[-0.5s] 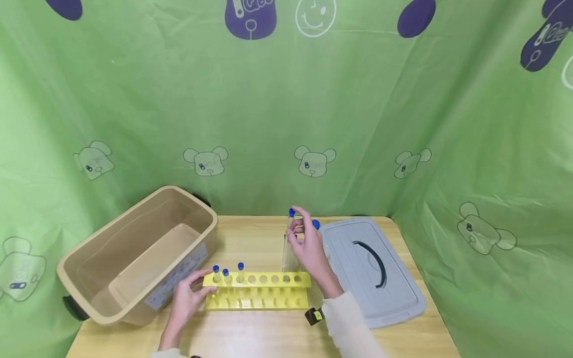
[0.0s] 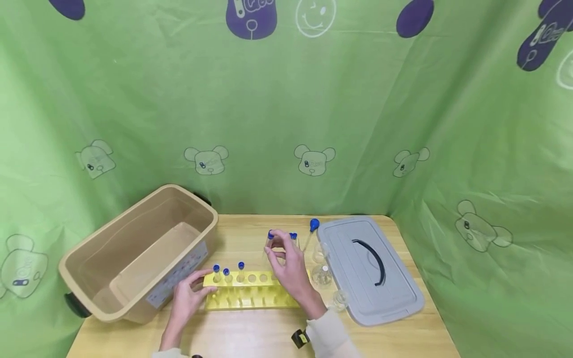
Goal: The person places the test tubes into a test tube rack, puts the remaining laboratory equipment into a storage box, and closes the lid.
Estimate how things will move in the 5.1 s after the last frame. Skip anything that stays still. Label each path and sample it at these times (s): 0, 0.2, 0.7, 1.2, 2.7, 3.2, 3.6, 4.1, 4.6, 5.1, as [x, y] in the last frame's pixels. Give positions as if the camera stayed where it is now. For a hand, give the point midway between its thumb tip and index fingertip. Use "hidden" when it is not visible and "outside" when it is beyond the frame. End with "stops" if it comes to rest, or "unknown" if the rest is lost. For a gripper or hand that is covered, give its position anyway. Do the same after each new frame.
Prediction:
blue-capped test tube: [267, 255] [261, 258] [257, 265] [255, 268] [252, 283] stops
right hand: [282, 240] [276, 245] [271, 253] [269, 254] [264, 269] [263, 270] [279, 247] [298, 222] [298, 229] [296, 237]

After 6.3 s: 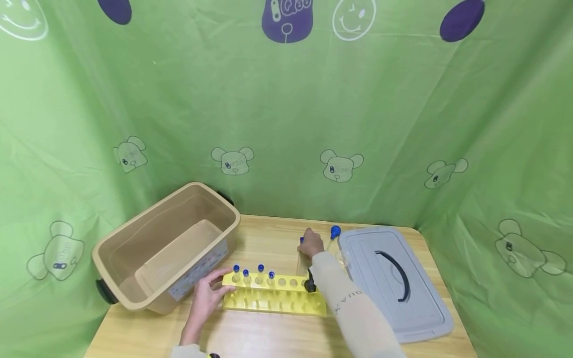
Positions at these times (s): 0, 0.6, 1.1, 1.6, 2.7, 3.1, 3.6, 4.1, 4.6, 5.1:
blue-capped test tube: hidden [309, 251] [314, 242] [302, 244] [286, 270] [285, 275] [284, 282] stops
right hand: [316, 242] [324, 232] [328, 215] [318, 220] [302, 253] [301, 260] [299, 269] [298, 274] [298, 274] [304, 262]

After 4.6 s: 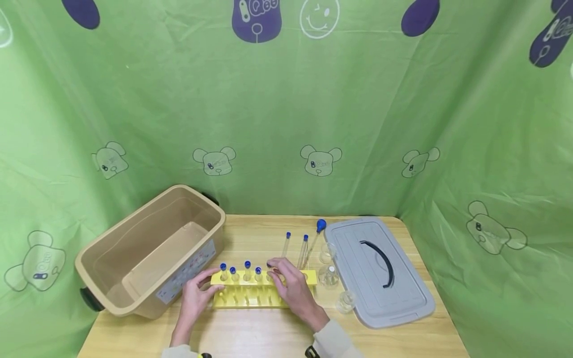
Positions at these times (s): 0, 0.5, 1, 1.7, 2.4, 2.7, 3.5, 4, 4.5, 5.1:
blue-capped test tube: [285, 250] [285, 250] [285, 250] [285, 250] [275, 252] [276, 252] [280, 239] [285, 228] [285, 243] [285, 260]
right hand: [283, 267] [288, 255] [299, 215] [297, 217] [297, 236] [296, 236] [296, 216] [302, 206] [302, 220] [298, 243]

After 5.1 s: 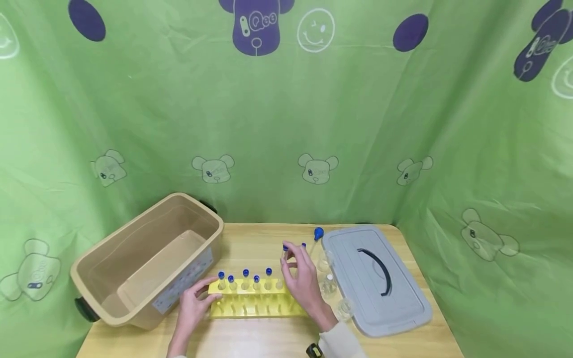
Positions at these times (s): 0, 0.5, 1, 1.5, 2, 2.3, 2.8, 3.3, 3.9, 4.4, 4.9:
blue-capped test tube: [283, 266] [282, 276] [281, 285] [281, 288] stops
right hand: [296, 250] [295, 262] [294, 271] [294, 277] [294, 275] [300, 266] [311, 234] [310, 235] [312, 247] [310, 247] [311, 240]

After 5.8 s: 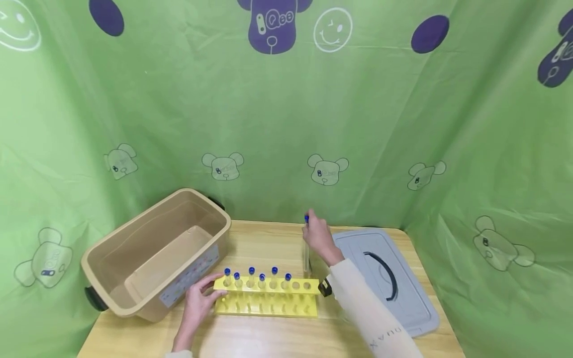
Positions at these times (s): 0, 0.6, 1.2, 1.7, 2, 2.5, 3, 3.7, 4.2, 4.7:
blue-capped test tube: [306, 245] [308, 251] [302, 268] [299, 282] [298, 286] stops
right hand: [318, 221] [320, 228] [316, 250] [313, 267] [311, 272] [311, 275] [317, 273] [362, 292] [366, 305] [362, 309]

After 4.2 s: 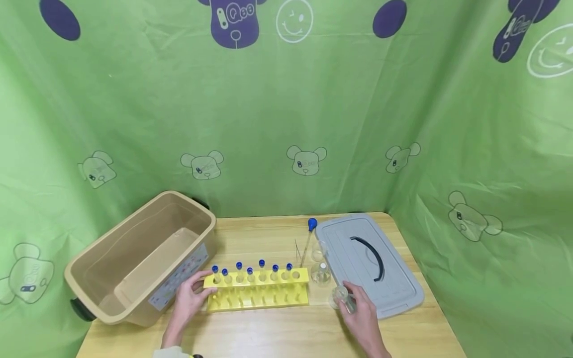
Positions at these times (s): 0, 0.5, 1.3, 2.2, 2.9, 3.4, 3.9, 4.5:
yellow test tube rack: [257, 288] [257, 288] [262, 272] [267, 265] [275, 230] [265, 227] stops
blue-capped test tube: [251, 283] [251, 283] [252, 268] [257, 258] [267, 223] [262, 221] [261, 217] [261, 216]
blue-capped test tube: [262, 276] [262, 276] [266, 262] [269, 257] [277, 220] [271, 218] stops
blue-capped test tube: [274, 280] [274, 280] [277, 263] [283, 255] [289, 218] [282, 216] stops
blue-capped test tube: [286, 279] [286, 279] [289, 261] [294, 253] [300, 215] [292, 214] stops
left hand: [230, 279] [232, 279] [233, 267] [236, 256] [249, 227] [246, 224] [242, 219] [245, 215]

